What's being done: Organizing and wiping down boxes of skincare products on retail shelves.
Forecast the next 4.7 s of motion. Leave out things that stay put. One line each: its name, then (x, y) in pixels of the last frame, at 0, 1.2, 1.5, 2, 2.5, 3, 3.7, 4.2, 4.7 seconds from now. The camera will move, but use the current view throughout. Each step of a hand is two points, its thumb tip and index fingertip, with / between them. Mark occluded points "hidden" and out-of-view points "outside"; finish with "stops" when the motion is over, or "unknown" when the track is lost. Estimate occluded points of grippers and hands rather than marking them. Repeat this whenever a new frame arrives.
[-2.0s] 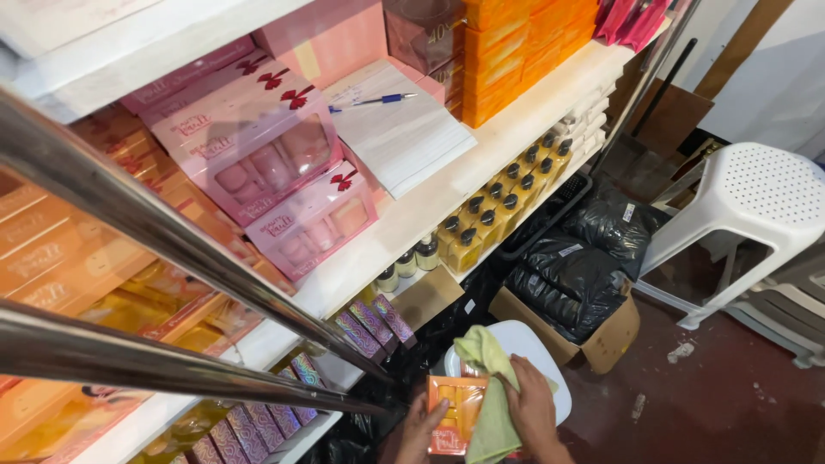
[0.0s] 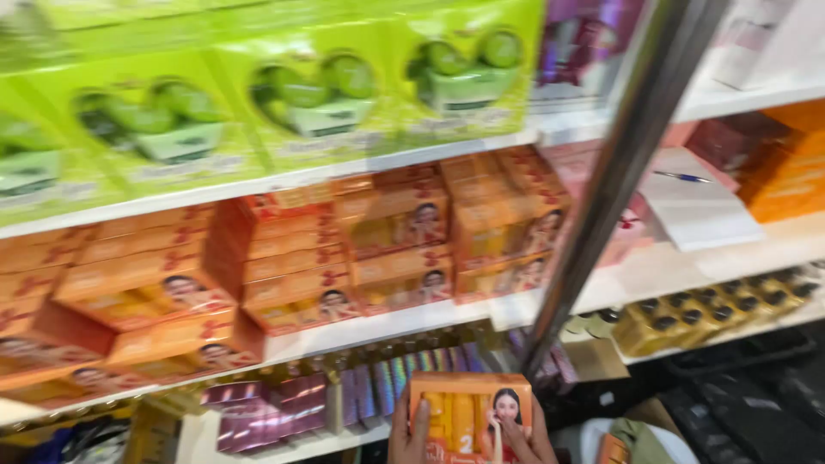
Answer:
orange skincare box: (469, 419) (160, 309) stops
left hand: (425, 404)/(416, 382) (91, 329)/(24, 325) (80, 339)/(17, 334) (86, 344)/(31, 334) (155, 352)/(88, 348) (309, 372)/(274, 339) (295, 309)/(277, 279) (299, 304)/(283, 273) (316, 302)/(287, 276)

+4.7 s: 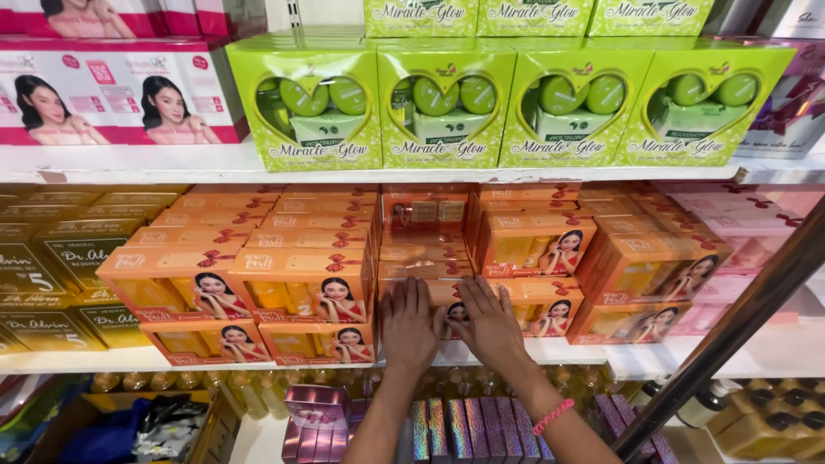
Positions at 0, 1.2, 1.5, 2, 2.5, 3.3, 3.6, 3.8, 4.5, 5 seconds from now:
orange skincare box: (424, 210) (424, 210) (424, 210) (424, 210) (418, 191) (428, 210) (431, 214) (437, 219) (430, 215) (447, 274)
left hand: (443, 307)/(417, 279) (436, 292)/(425, 273) (437, 274)/(420, 247) (430, 237)/(413, 202) (431, 234)/(404, 198) (432, 267)/(413, 241) (442, 276)/(394, 242) (445, 274)/(388, 239) (438, 274)/(386, 244) (446, 308)/(420, 298)
right hand: (452, 325)/(461, 284) (447, 288)/(451, 268) (437, 270)/(438, 239) (429, 202)/(432, 172) (428, 205)/(434, 187) (418, 219)/(406, 188) (407, 225)/(389, 195) (398, 240)/(382, 199) (400, 242)/(387, 220) (448, 317)/(462, 271)

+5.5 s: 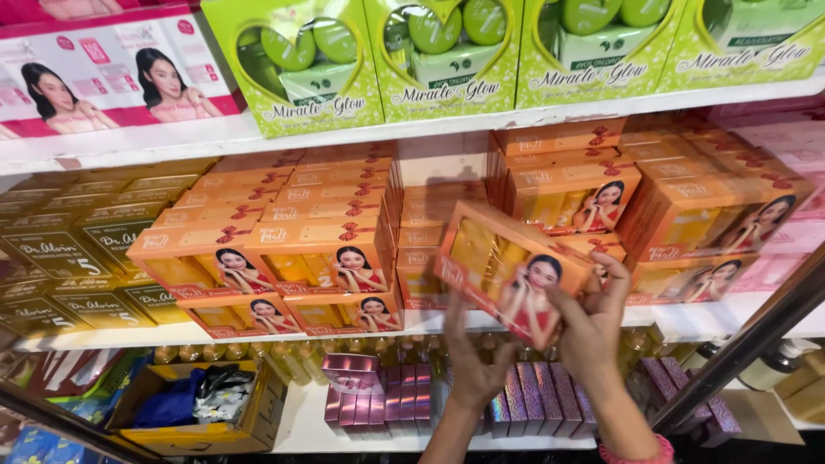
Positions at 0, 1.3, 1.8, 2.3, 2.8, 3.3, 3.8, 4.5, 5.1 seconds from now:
orange skincare box: (512, 272) (439, 289) stops
left hand: (513, 341)/(465, 303) (425, 328)/(379, 312) (449, 339)/(412, 310) (459, 327)/(440, 266) (463, 314)/(442, 259) (443, 259)/(429, 241) (442, 260)/(431, 239) (423, 302)/(409, 275) (313, 268)/(267, 251)
right hand: (548, 287)/(592, 252) (465, 320)/(514, 278) (447, 322)/(469, 275) (460, 313)/(471, 263) (453, 269)/(465, 240) (447, 262)/(460, 236) (453, 269)/(462, 241) (460, 292)/(468, 261) (361, 290)/(399, 254)

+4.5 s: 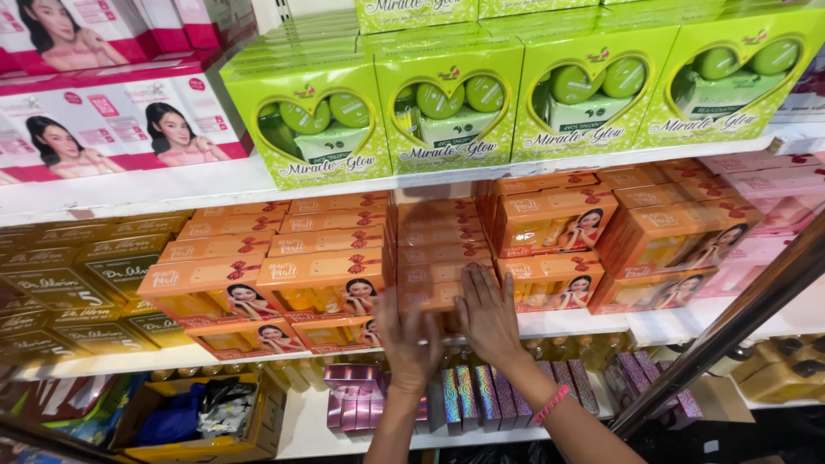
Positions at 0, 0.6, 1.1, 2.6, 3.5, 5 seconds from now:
left hand: (424, 313)/(411, 290) (317, 287)/(272, 272) (398, 338)/(354, 321) (442, 265)/(422, 250) (444, 269)/(432, 251) (519, 321)/(487, 293)
right hand: (456, 301)/(462, 271) (366, 306)/(398, 268) (410, 339)/(425, 291) (440, 260)/(446, 239) (458, 296)/(466, 268) (546, 337)/(549, 291)

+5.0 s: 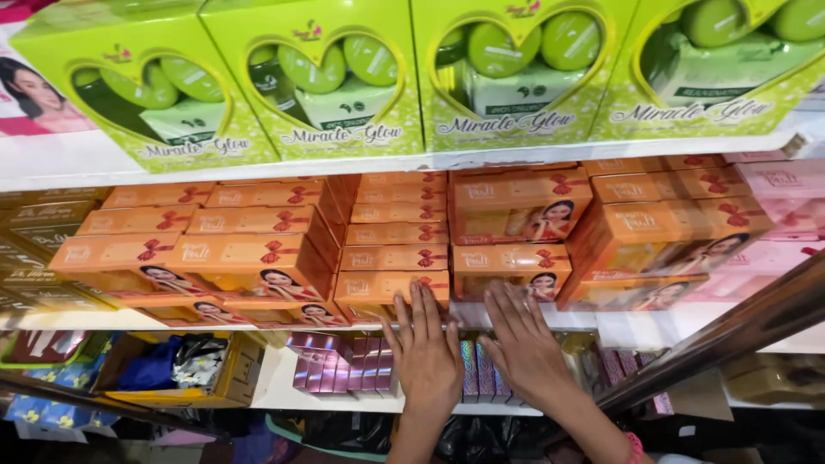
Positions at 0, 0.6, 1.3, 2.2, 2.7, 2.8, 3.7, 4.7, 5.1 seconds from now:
left hand: (452, 323)/(422, 289) (532, 355)/(508, 316) (601, 391)/(572, 349) outside/(812, 422) outside/(809, 450) outside/(808, 456) outside outside outside
right hand: (482, 342)/(492, 292) (562, 377)/(570, 327) (642, 434)/(631, 373) outside outside outside outside outside outside

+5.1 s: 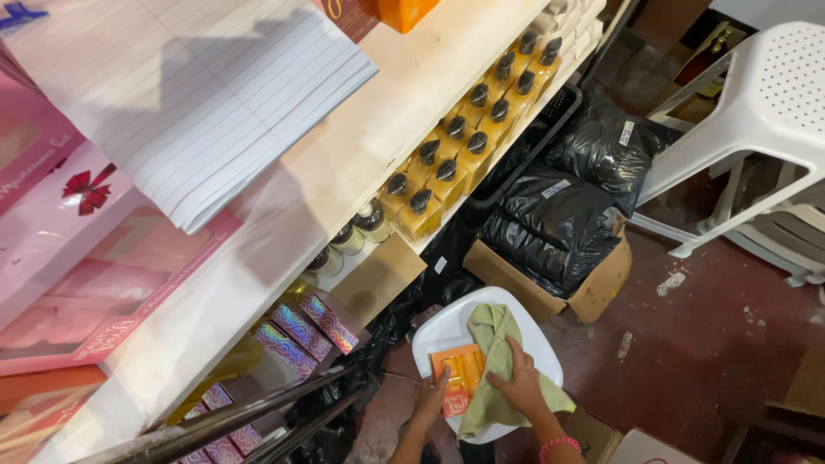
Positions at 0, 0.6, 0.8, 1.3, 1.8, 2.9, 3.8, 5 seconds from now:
orange skincare box: (458, 378) (428, 383) (459, 417) (453, 452) (402, 416) outside outside outside
light green cloth: (496, 367) (465, 382) (462, 382) (374, 430) outside outside outside outside
left hand: (448, 366)/(435, 373) (432, 391)/(431, 382) (437, 411)/(430, 395) outside/(394, 412) (332, 462)/(350, 415) outside/(326, 458) outside outside
right hand: (490, 379)/(510, 334) (443, 413)/(446, 373) (455, 368)/(459, 340) (391, 424)/(390, 388) outside outside outside outside

